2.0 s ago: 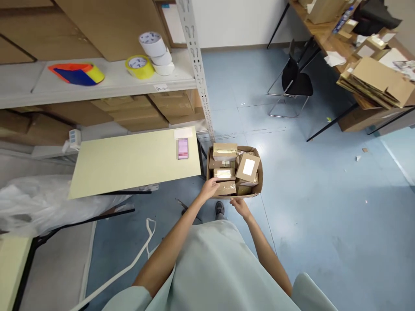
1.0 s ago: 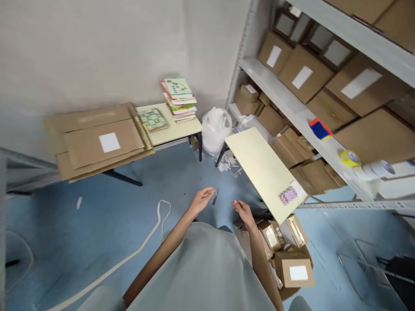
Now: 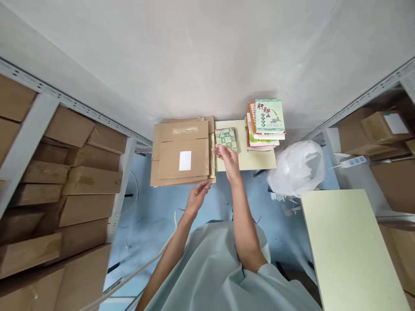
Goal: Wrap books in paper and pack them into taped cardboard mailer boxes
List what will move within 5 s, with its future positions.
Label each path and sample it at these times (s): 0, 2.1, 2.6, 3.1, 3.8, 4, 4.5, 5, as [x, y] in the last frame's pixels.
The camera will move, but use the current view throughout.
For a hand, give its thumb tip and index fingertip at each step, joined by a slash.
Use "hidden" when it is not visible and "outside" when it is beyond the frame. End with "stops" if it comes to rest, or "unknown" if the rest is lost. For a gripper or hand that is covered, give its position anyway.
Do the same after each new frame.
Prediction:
green and white checkered book: [226, 139] [234, 144] [236, 149] [231, 148] [221, 145] [222, 139] [269, 164] [352, 224]
left hand: [210, 185]/[210, 182] [229, 146]/[229, 141] unknown
right hand: [221, 145]/[215, 146] [236, 157]/[239, 155] [240, 159]/[241, 156] unknown

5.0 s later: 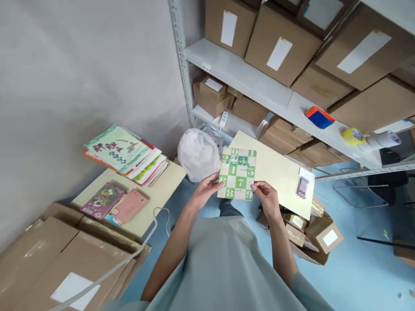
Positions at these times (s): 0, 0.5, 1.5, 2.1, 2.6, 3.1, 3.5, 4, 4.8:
green and white checkered book: [237, 174] [273, 156] [281, 154] [280, 153] [274, 146] [277, 148] [276, 149] [278, 145] [274, 149]
left hand: [226, 184]/[229, 174] [273, 158]/[267, 152] [282, 162]/[280, 156] [277, 143]/[272, 150] [278, 142]/[271, 144] [283, 156]/[279, 151] [276, 143]/[266, 141] stops
right hand: [253, 186]/[253, 187] [289, 165]/[285, 167] [281, 151]/[277, 157] [293, 153]/[287, 155] [287, 149]/[279, 149] [289, 149]/[279, 152] [294, 150]/[282, 150] [293, 149]/[286, 152] [291, 149]/[286, 151]

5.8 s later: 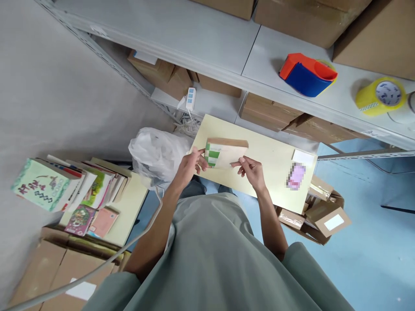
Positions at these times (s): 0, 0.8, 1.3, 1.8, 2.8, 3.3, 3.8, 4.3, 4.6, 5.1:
green and white checkered book: [226, 154] [212, 159] [214, 138] stops
white translucent wrapping sheet: hidden hidden hidden hidden [139, 137] [138, 153] [182, 165] [217, 177] [236, 163] [242, 172]
left hand: [202, 149]/[209, 159] [202, 160]/[204, 154] [197, 149]/[201, 141] [162, 163]/[152, 154] [127, 142]/[130, 146] [123, 149]/[141, 150] [160, 142]/[170, 146] [206, 150]/[203, 153] [214, 153]/[209, 154] [213, 169]/[207, 163]
right hand: [241, 156]/[235, 164] [214, 163]/[221, 153] [218, 146]/[221, 144] [203, 164]/[206, 166] [128, 173]/[135, 136] [121, 160]/[142, 153] [187, 159]/[191, 160] [234, 176]/[233, 183] [271, 173]/[269, 178] [275, 166]/[275, 172]

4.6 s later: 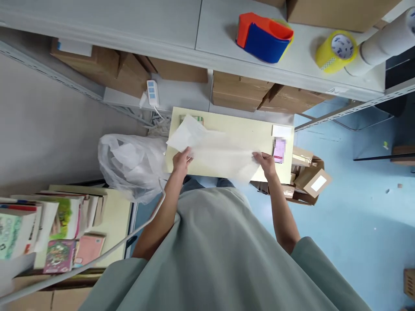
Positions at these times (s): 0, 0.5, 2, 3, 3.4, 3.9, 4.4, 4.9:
green and white checkered book: [193, 122] [193, 122] [193, 122] [193, 122] [193, 122] [193, 122] [193, 122] [190, 132]
white translucent wrapping sheet: [217, 151] [228, 157] [228, 154] [232, 146] stops
left hand: [192, 147]/[188, 149] [196, 163]/[189, 159] [191, 140]/[190, 151] [209, 138]/[205, 139] [227, 150]/[222, 138] [227, 158]/[219, 141] [224, 155]/[221, 142] [188, 144]/[178, 140]
right hand: [252, 152]/[253, 157] [257, 145]/[258, 152] [265, 147]/[261, 151] [261, 142]/[264, 142] [235, 155]/[241, 146] [237, 160]/[244, 150] [229, 157]/[233, 148] [196, 151]/[201, 140]

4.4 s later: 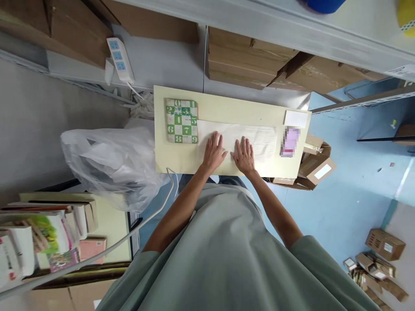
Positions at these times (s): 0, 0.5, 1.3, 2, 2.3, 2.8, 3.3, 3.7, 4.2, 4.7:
green and white checkered book: [182, 121] [183, 121] [186, 113] [257, 147] [252, 141] stops
left hand: [227, 151]/[222, 134] [181, 137]/[168, 132] [178, 125]/[177, 127] [249, 155]/[244, 158] [243, 152]/[241, 150] [242, 152]/[239, 151] [244, 151]/[240, 152] stops
right hand: [232, 152]/[237, 140] [192, 147]/[198, 131] [206, 138]/[208, 126] [270, 146]/[271, 136] [265, 139]/[266, 131] [262, 141]/[263, 134] [271, 148]/[274, 144] [270, 148]/[269, 149] [265, 145]/[263, 144] [261, 144]/[265, 145]

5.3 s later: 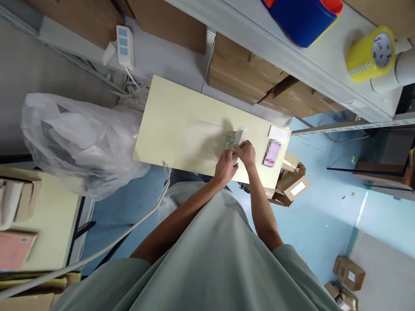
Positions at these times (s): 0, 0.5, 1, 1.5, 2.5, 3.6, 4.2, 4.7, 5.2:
green and white checkered book: [235, 144] [229, 148] [213, 146] [211, 141] [223, 142] [190, 135] [178, 119] [162, 108] [167, 111]
white translucent wrapping sheet: [213, 142] [214, 142] [208, 145] [207, 140] [219, 141] [191, 135] [179, 119] [163, 108] [168, 111]
left hand: [236, 164]/[236, 155] [229, 164]/[226, 158] [199, 158]/[199, 158] [194, 148]/[196, 140] [206, 150]/[210, 139] [179, 146]/[177, 137] [165, 133]/[167, 121] [150, 133]/[149, 122] [140, 176]/[138, 167]
right hand: [235, 146]/[240, 147] [241, 138]/[231, 136] [215, 132]/[213, 125] [215, 132]/[218, 121] [232, 147]/[232, 150] [200, 146]/[206, 138] [189, 138]/[193, 130] [176, 132]/[182, 125] [179, 163]/[177, 161]

